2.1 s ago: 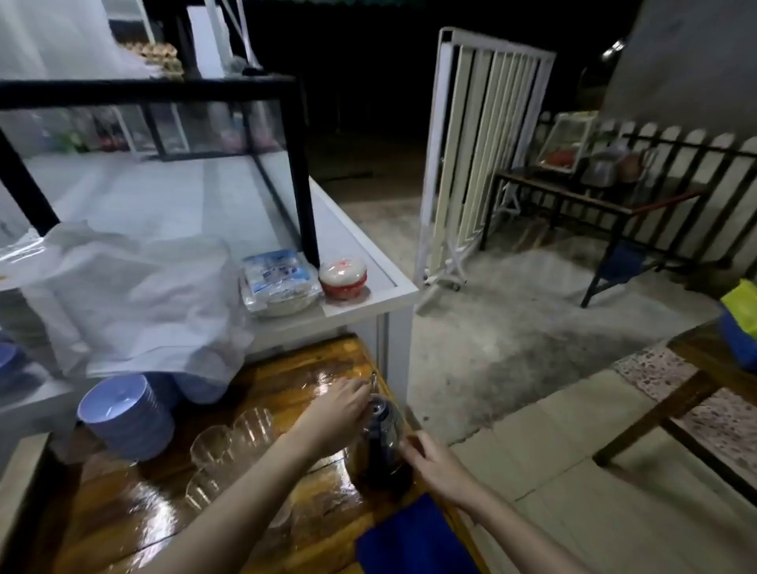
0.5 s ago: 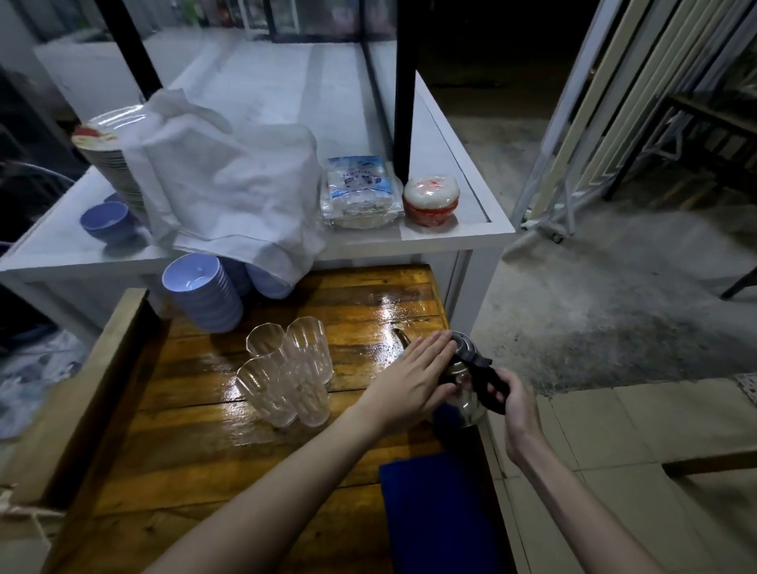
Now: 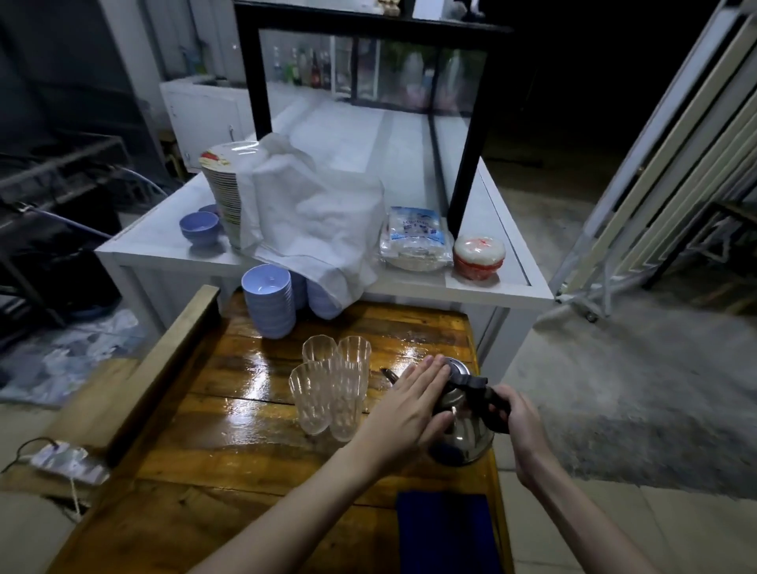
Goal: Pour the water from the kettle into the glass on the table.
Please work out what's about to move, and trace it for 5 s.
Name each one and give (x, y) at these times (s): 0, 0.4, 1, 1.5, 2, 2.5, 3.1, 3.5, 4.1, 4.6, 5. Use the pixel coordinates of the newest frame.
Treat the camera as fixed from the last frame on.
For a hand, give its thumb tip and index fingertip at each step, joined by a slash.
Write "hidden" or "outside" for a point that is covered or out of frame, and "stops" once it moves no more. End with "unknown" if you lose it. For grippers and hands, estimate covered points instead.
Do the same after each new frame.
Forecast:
steel kettle with black handle: (459, 414) (440, 402) (442, 390) (447, 381) (446, 374) (444, 376) (445, 371) (445, 370) (448, 375) (442, 404) (421, 392)
left hand: (451, 409)/(447, 360) (421, 395)/(416, 350) (412, 387)/(408, 345) (412, 384)/(407, 342) (409, 381)/(403, 340) (408, 383)/(402, 342) (410, 380)/(400, 339) (409, 379)/(398, 338) (411, 379)/(403, 339) (423, 381)/(424, 344) (396, 370)/(401, 331)
right hand: (494, 386)/(480, 397) (468, 361)/(461, 382) (462, 344)/(458, 369) (459, 331)/(462, 360) (454, 327)/(456, 354) (452, 328)/(456, 356) (451, 324)/(456, 350) (449, 322)/(456, 350) (454, 324)/(455, 355) (479, 364)/(466, 378) (460, 347)/(445, 364)

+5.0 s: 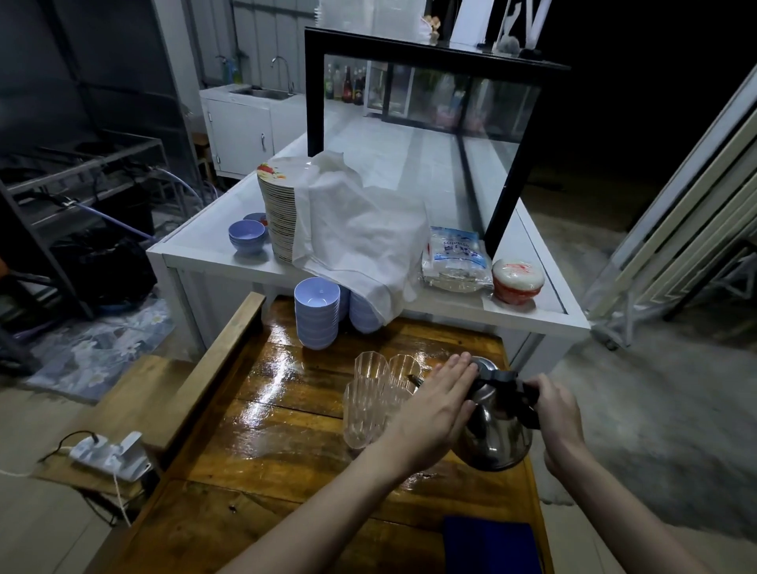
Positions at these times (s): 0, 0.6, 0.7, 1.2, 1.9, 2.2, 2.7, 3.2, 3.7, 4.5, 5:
steel kettle with black handle: (492, 419) (469, 404) (467, 400) (464, 393) (456, 388) (457, 386) (455, 384) (466, 402) (482, 407) (488, 373) (481, 361)
left hand: (472, 396)/(473, 357) (435, 395)/(434, 351) (433, 395)/(432, 350) (430, 392)/(427, 347) (423, 392)/(417, 347) (424, 393)/(417, 347) (422, 393)/(415, 347) (434, 395)/(433, 350) (468, 385)/(469, 345) (462, 375)/(451, 333) (457, 369)/(442, 327)
right hand: (528, 377)/(514, 392) (493, 351)/(486, 377) (490, 349)/(485, 377) (485, 341)/(484, 369) (468, 333)/(471, 364) (468, 332)/(473, 364) (462, 330)/(470, 364) (489, 353)/(487, 380) (527, 369)/(511, 379) (504, 326)/(504, 353) (493, 314)/(496, 341)

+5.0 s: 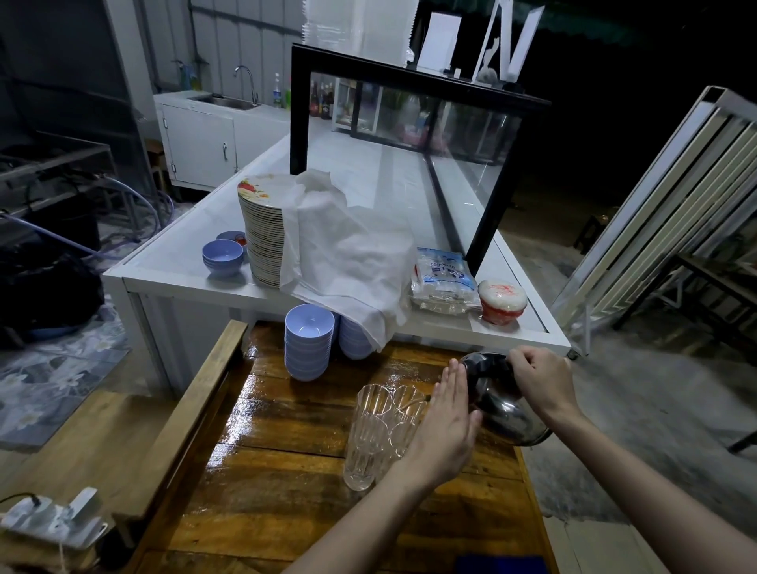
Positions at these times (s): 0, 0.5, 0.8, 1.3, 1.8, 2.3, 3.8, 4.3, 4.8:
steel kettle with black handle: (505, 399) (501, 396) (500, 391) (500, 390) (498, 390) (512, 424) (441, 369) (433, 363) (424, 358)
left hand: (479, 407)/(459, 362) (476, 407)/(456, 361) (476, 407)/(454, 359) (477, 407)/(454, 360) (474, 407)/(453, 359) (493, 404)/(479, 360) (429, 388)/(394, 351) (422, 392)/(384, 354) (417, 392)/(373, 356)
right hand: (513, 349)/(520, 378) (509, 344)/(517, 376) (508, 342)/(515, 371) (506, 342)/(510, 371) (504, 344)/(511, 373) (539, 374)/(535, 398) (433, 321)/(437, 345) (417, 320)/(427, 341) (405, 321)/(418, 340)

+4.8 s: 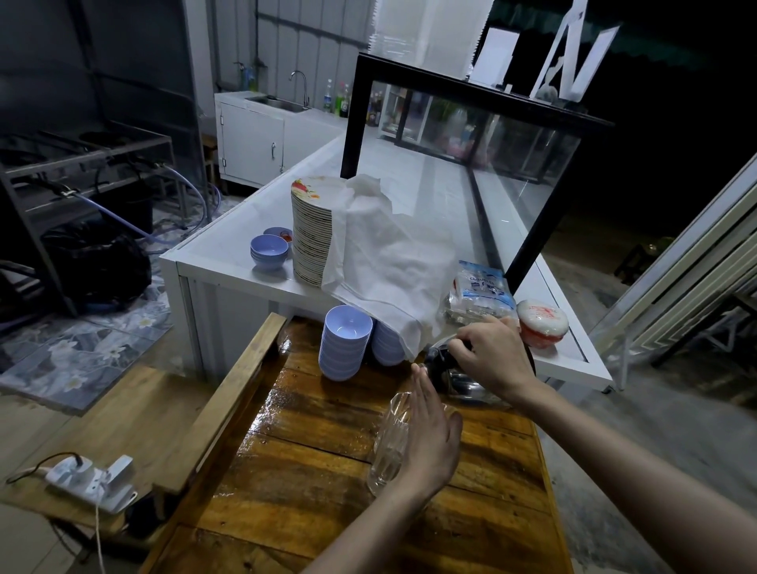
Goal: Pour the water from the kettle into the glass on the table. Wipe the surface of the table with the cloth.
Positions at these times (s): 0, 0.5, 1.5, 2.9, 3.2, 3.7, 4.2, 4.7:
steel kettle with black handle: (466, 373) (465, 375) (517, 478) stops
left hand: (457, 406)/(416, 364) (451, 407)/(414, 365) (545, 450)/(539, 414) outside outside (209, 573)/(204, 525) (208, 570)/(206, 522) (192, 564)/(201, 519)
right hand: (453, 333)/(463, 353) (453, 336)/(463, 356) (575, 462)/(562, 465) outside outside outside outside outside

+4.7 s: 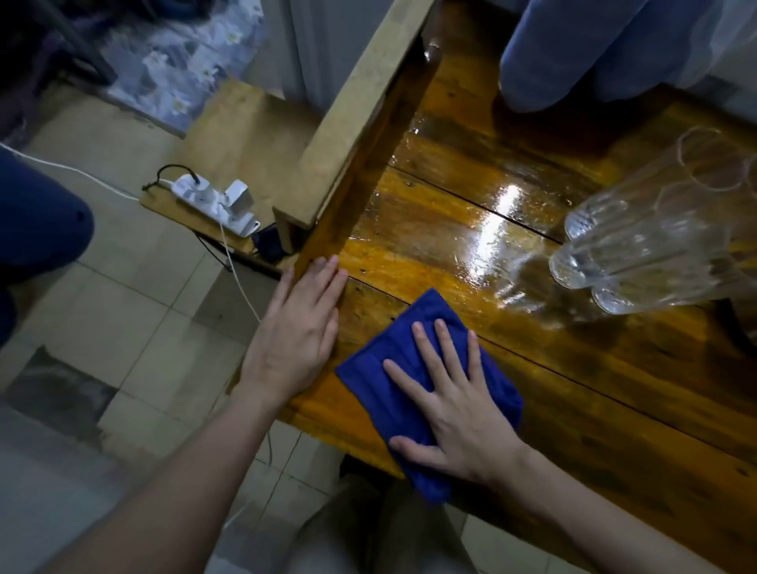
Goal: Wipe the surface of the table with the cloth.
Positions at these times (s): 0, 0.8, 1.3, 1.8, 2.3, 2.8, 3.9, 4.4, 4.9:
folded blue cloth: (428, 388) (403, 269) (407, 190) (435, 344) (495, 396) (495, 256) (439, 325) (513, 326) (482, 200)
right hand: (389, 432)/(388, 355) (350, 285)/(369, 228) (355, 198)/(376, 153) (365, 343)/(392, 282) (427, 376)/(464, 322) (447, 249)/(493, 214) (385, 334)/(414, 278) (454, 309)/(499, 269) (439, 196)/(487, 165)

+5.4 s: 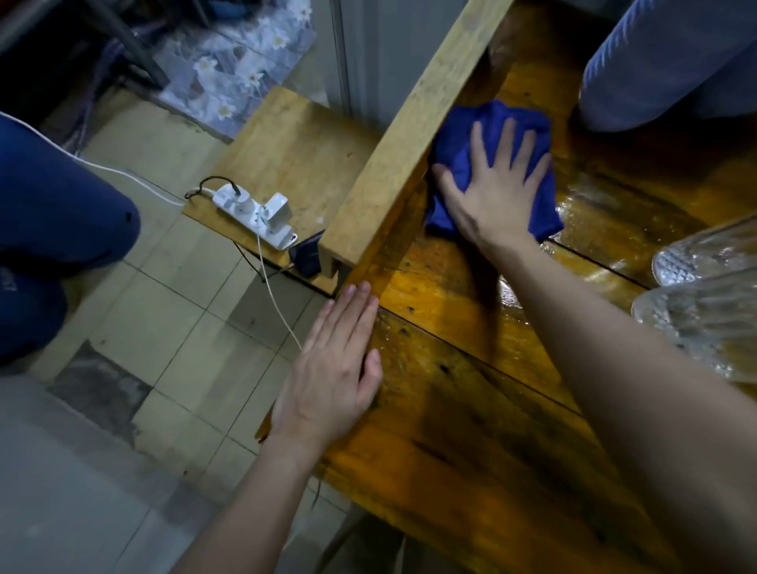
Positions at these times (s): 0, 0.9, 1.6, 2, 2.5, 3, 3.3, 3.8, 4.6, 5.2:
folded blue cloth: (494, 173) (584, 528) (504, 429) (463, 303) (466, 300) (604, 510) (611, 517) (575, 380) (465, 342) (701, 552)
right hand: (440, 169)/(481, 129) (522, 550)/(537, 463) (459, 472)/(455, 382) (408, 299)/(450, 246) (410, 307)/(447, 253) (600, 563)/(580, 484) (584, 573)/(564, 480) (514, 385)/(543, 316) (405, 352)/(434, 286) (646, 554)/(665, 474)

